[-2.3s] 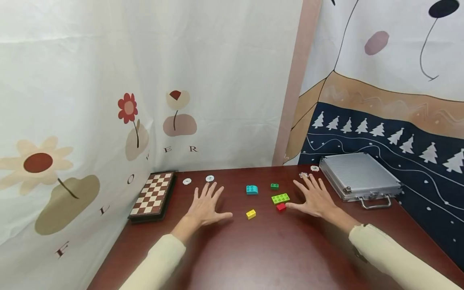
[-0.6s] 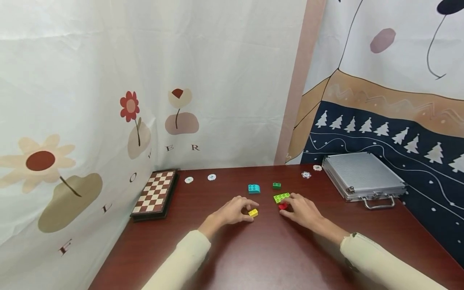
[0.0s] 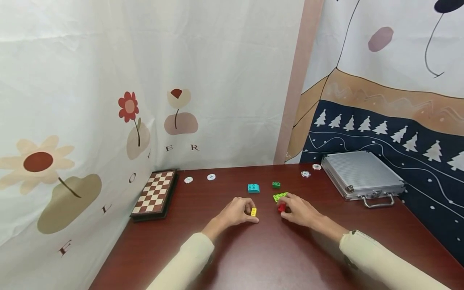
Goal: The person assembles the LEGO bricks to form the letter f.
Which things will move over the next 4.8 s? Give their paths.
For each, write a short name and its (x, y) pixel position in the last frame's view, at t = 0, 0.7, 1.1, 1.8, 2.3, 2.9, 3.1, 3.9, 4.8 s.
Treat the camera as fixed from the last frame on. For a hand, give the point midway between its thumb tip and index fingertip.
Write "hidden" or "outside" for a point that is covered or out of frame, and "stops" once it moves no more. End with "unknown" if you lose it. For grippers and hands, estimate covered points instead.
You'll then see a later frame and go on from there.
red LEGO brick: (281, 208) (268, 206) (260, 207) (256, 209) stops
right hand: (273, 211) (262, 206) (253, 209) (250, 211) (248, 211) (248, 212) (249, 212) (274, 196) (274, 196)

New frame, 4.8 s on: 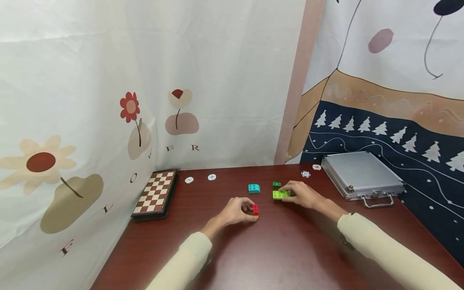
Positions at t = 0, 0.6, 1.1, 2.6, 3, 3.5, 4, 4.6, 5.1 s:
lime green LEGO plate: (281, 194) (272, 195) (260, 202) (256, 207) (257, 208) (256, 208) stops
right hand: (275, 196) (265, 198) (254, 205) (250, 210) (250, 210) (250, 209) (265, 190) (273, 186) (270, 186)

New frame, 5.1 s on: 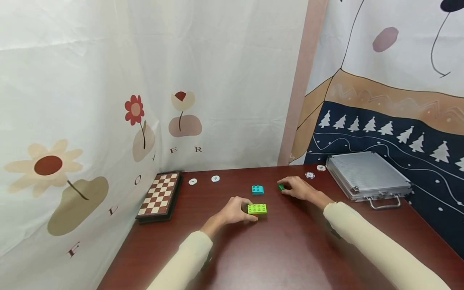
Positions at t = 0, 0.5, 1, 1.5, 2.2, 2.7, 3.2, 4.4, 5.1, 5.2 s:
dark green LEGO brick: (281, 187) (281, 188) (276, 188) (265, 197) (256, 203) stops
right hand: (274, 187) (274, 188) (269, 190) (258, 198) (248, 206) (247, 207) (246, 208) (257, 187) (251, 189) (251, 190)

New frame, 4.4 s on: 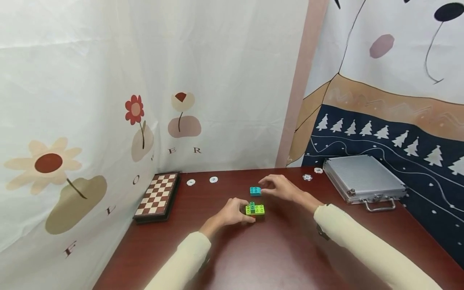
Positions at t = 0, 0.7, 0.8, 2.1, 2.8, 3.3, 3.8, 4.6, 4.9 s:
turquoise LEGO brick: (255, 191) (255, 190) (255, 190) (272, 189) (260, 193) (256, 200) stops
right hand: (255, 188) (249, 190) (249, 191) (265, 191) (254, 196) (249, 203) (248, 205) stops

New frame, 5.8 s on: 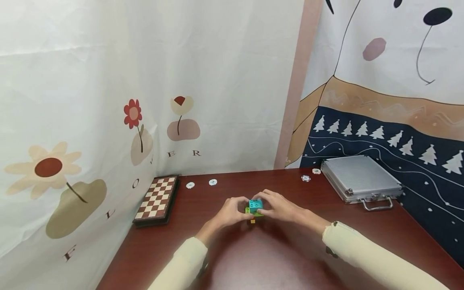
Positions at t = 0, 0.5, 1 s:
yellow LEGO brick: (253, 222) (257, 221) (261, 213)
lime green LEGO plate: (256, 214) (259, 211) (262, 203)
turquoise LEGO brick: (256, 205) (260, 200) (262, 194)
left hand: (248, 211) (250, 208) (252, 200)
right hand: (248, 208) (254, 202) (258, 198)

